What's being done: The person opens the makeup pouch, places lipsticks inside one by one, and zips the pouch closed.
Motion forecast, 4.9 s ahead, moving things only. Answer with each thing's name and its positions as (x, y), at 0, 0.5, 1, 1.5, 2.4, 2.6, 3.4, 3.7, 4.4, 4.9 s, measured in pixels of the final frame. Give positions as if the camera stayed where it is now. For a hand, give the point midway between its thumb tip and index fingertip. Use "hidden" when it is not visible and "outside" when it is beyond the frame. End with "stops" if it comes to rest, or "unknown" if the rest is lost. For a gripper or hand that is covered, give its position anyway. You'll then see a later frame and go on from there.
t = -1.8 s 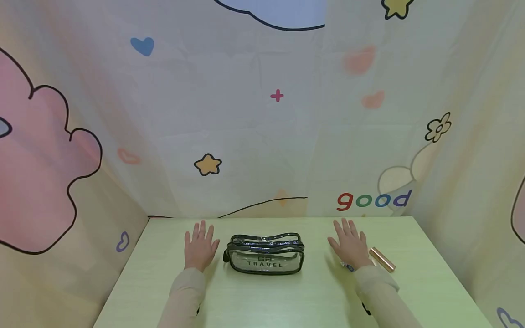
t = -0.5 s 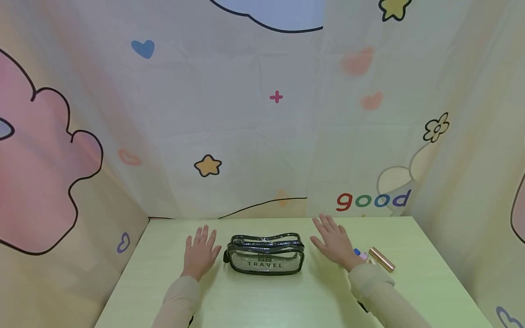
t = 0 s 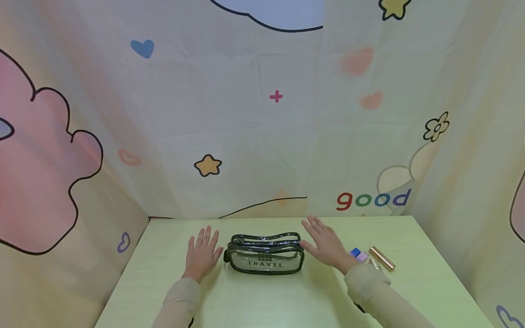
right hand: (302, 227) (292, 233) (287, 237) (286, 238) (286, 237) (286, 237) (291, 238) (292, 238) (295, 239) (298, 239)

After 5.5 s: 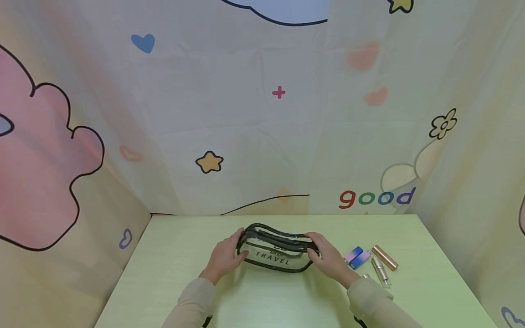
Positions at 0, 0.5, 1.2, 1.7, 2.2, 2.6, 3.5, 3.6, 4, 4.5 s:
left hand: (250, 234) (252, 233) (255, 233) (257, 233) (260, 234) (261, 233) (264, 234) stops
right hand: (306, 237) (309, 236) (312, 234) (314, 234) (308, 233) (303, 235) (297, 230) (296, 229) (291, 227) (285, 228)

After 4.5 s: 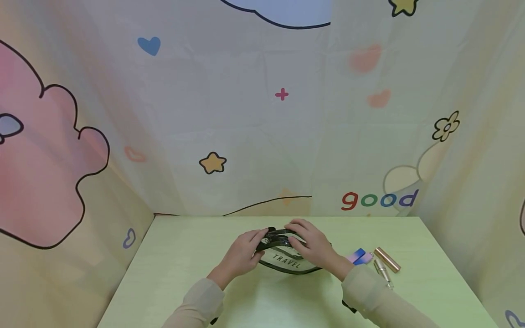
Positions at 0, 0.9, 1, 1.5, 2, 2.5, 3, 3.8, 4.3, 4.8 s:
right hand: (288, 229) (277, 234) (276, 235) (274, 236) (272, 237) (272, 237) (275, 236) (274, 243) (276, 239) (277, 237)

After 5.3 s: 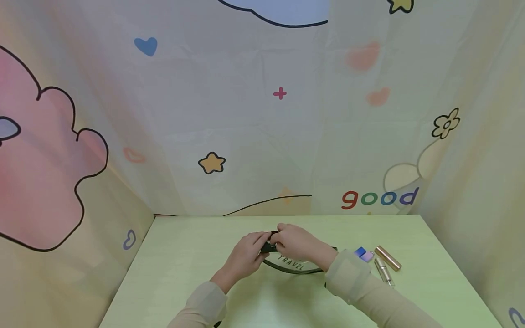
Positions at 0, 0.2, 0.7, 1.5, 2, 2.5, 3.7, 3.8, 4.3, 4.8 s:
clear TRAVEL makeup pouch with black trim: (294, 252) (295, 252) (294, 252) (294, 252) (294, 251) (292, 250) (286, 252) stops
left hand: (272, 238) (272, 238) (273, 238) (273, 237) (272, 237) (271, 236) (261, 239) (260, 240) (258, 240) (255, 241)
right hand: (276, 240) (277, 242) (280, 241) (282, 238) (277, 236) (277, 234) (282, 231) stops

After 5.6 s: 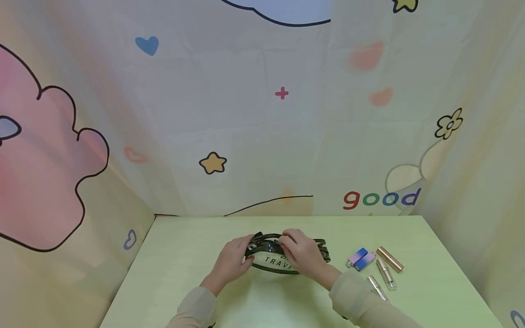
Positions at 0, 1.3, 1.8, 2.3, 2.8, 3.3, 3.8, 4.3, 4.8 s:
left hand: (257, 240) (271, 238) (271, 238) (269, 236) (272, 237) (268, 239) (264, 240) (263, 241) (259, 242)

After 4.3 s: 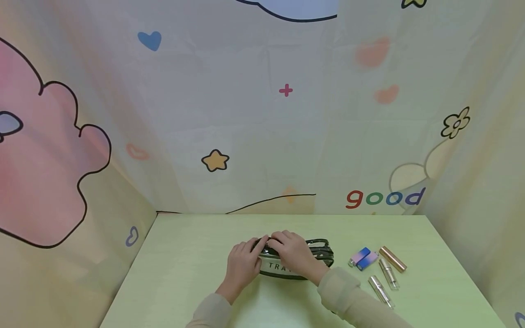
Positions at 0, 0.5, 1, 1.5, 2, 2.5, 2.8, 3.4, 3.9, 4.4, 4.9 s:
left hand: (265, 239) (261, 240) (257, 241) stops
right hand: (275, 239) (279, 241) (287, 241) (293, 240) (300, 240) (308, 238) (312, 237) (318, 237) (324, 239) stops

